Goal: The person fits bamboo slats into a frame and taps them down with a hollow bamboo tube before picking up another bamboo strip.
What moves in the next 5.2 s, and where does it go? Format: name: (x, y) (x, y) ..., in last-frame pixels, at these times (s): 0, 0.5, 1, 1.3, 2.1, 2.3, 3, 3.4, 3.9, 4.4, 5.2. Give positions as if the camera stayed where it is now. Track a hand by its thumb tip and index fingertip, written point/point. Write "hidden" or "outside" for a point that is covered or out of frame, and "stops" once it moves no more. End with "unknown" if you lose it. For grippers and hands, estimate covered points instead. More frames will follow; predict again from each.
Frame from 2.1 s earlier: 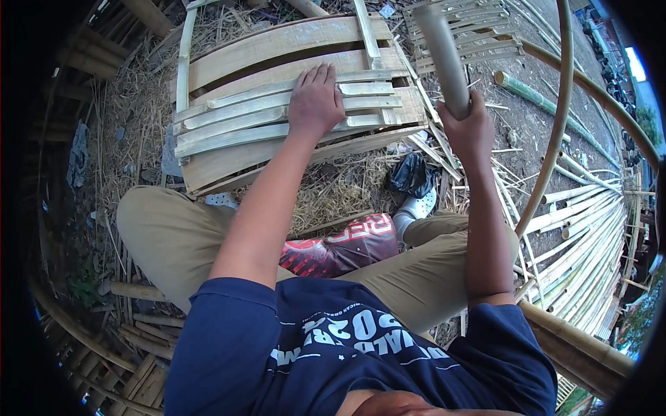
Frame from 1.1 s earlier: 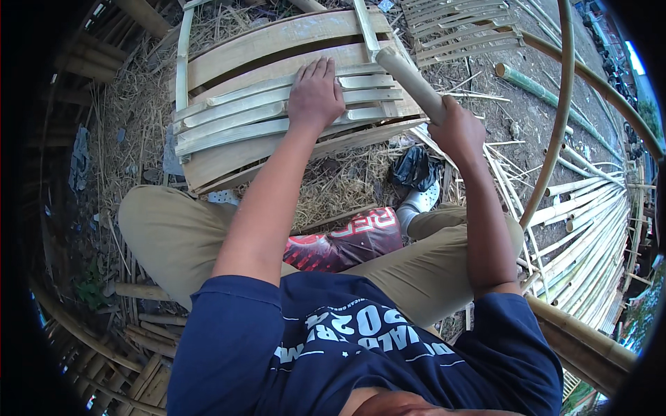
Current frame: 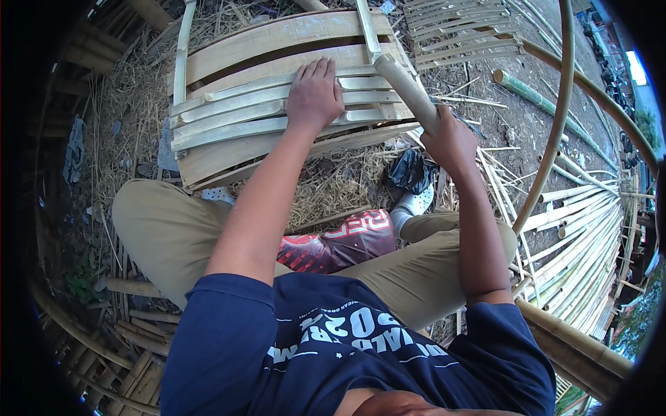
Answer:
hollow bamboo tube: (409, 94) (412, 87) (444, 82) (441, 91) (440, 102) (437, 100) (423, 62) (427, 42) (422, 34) (416, 34) (393, 85)
slatted bamboo frame: (274, 88) (273, 88) (278, 82) (279, 81) (281, 82) (287, 65) (293, 6) (300, 20) (308, 22) (304, 23) (300, 21)
left hand: (334, 81)/(330, 59) (333, 80)/(330, 59) (341, 91)/(336, 62) (332, 127)/(342, 95) (324, 124)/(338, 97) (322, 105)/(334, 82) (233, 53)/(234, 29) (245, 64)/(243, 37) (244, 72)/(244, 44) (246, 77)/(246, 51) (249, 68)/(250, 41)
right hand: (426, 133)/(440, 115) (426, 131)/(440, 114) (430, 110)/(437, 111) (425, 108)/(428, 112) (424, 109)/(421, 113) (420, 109)/(419, 115) (410, 77)/(395, 81) (399, 85)/(383, 48) (374, 46)/(382, 35) (382, 41)/(381, 41) (398, 58)/(356, 88)

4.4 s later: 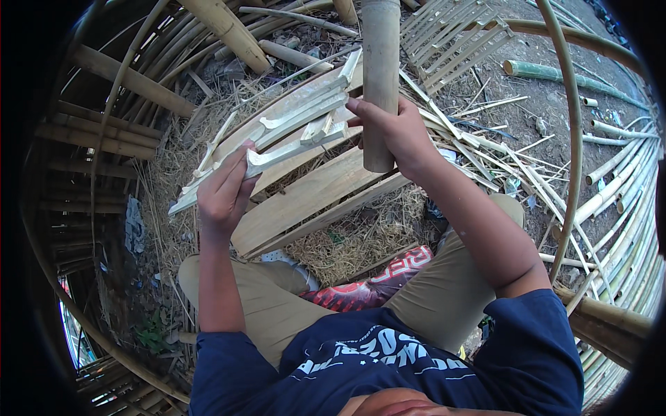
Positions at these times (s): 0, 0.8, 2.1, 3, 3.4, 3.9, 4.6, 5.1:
hollow bamboo tube: (380, 83) (366, 147) (398, 90) (359, 114) (384, 93) (337, 117) (307, 144) (307, 144)
slatted bamboo frame: (281, 116) (281, 113) (291, 157) (294, 159) (291, 166) (288, 175) (250, 203) (254, 201)
long flat bamboo strip: hidden hidden hidden hidden hidden hidden (272, 273) (297, 257)
left hand: (255, 174)/(247, 154) (255, 166)/(247, 145) (310, 208)/(312, 194) (313, 212)/(317, 198) (324, 221)/(329, 202) (344, 220)/(343, 208) (194, 224)/(187, 200) (209, 227)/(204, 209)
right hand: (348, 107)/(357, 100) (360, 122)/(341, 158) (403, 136)/(382, 111) (393, 161)/(372, 144) (386, 131)/(386, 117) (347, 142)/(351, 116) (323, 185)/(316, 179) (329, 263)/(332, 247)

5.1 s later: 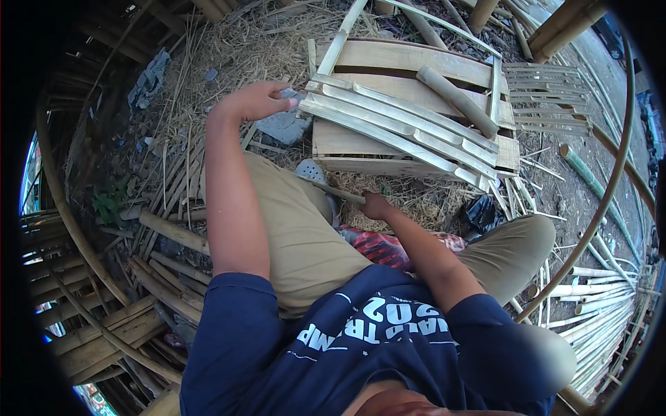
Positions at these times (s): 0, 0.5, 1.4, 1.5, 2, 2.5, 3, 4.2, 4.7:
long flat bamboo strip: (331, 190) (271, 154) (268, 94) (270, 94) (275, 79) (289, 56) (310, 57) (304, 33) (330, 70)
left hand: (289, 107)/(282, 88) (210, 104)/(192, 104) (176, 84)/(181, 74) (175, 85)/(180, 73) (187, 87)/(182, 54) (196, 64)/(195, 37) (183, 69)/(184, 52) (247, 56)/(227, 48) (276, 51)/(270, 32)
right hand: (355, 211)/(362, 198) (331, 191)/(334, 197) (413, 137)/(413, 123) (418, 130)/(414, 123) (442, 105)/(436, 102) (468, 108)/(472, 93) (477, 110)/(488, 86) (417, 106)/(414, 109) (403, 125)/(413, 97)

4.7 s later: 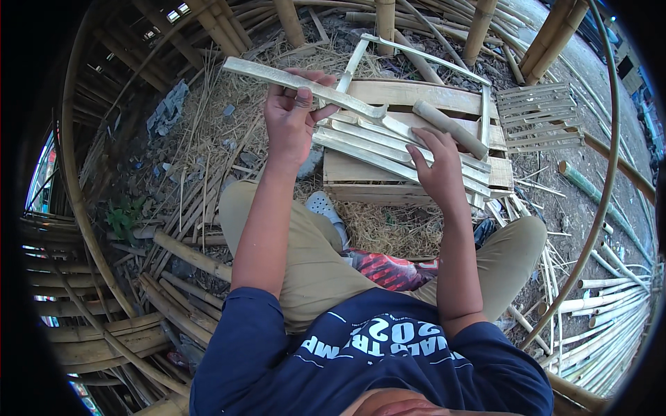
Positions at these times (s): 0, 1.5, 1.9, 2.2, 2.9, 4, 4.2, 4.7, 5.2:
slatted bamboo frame: (404, 136) (417, 138) (408, 134) (410, 134) (410, 123) (405, 63) (406, 55) (413, 46) (424, 35)
long flat bamboo strip: (349, 102) (349, 128) (378, 110) (392, 110) (366, 121) (469, 28) (472, 25) (483, 19) (513, 21)
left hand: (307, 86)/(302, 70) (318, 135)/(317, 130) (314, 130)/(315, 126) (309, 126)/(312, 121) (320, 105)/(323, 99) (321, 74)/(314, 65) (327, 70)/(318, 55) (336, 58)/(328, 44) (339, 52)/(327, 32)
right hand: (408, 151)/(416, 127) (386, 176)/(392, 166) (407, 167)/(415, 158) (418, 171)/(425, 163) (427, 169)/(440, 156) (480, 67)/(483, 57) (473, 54)/(480, 47) (486, 50)/(487, 29) (502, 38)/(506, 26)

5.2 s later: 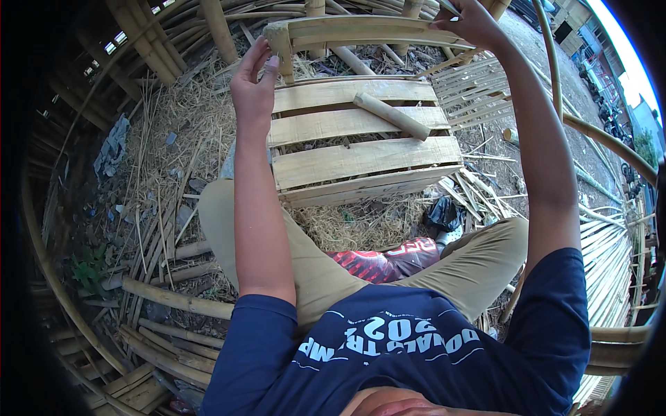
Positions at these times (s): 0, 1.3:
slatted bamboo frame: (359, 30) outside
left hand: (278, 57)/(264, 40) outside
right hand: (435, 23)/(438, 11) outside

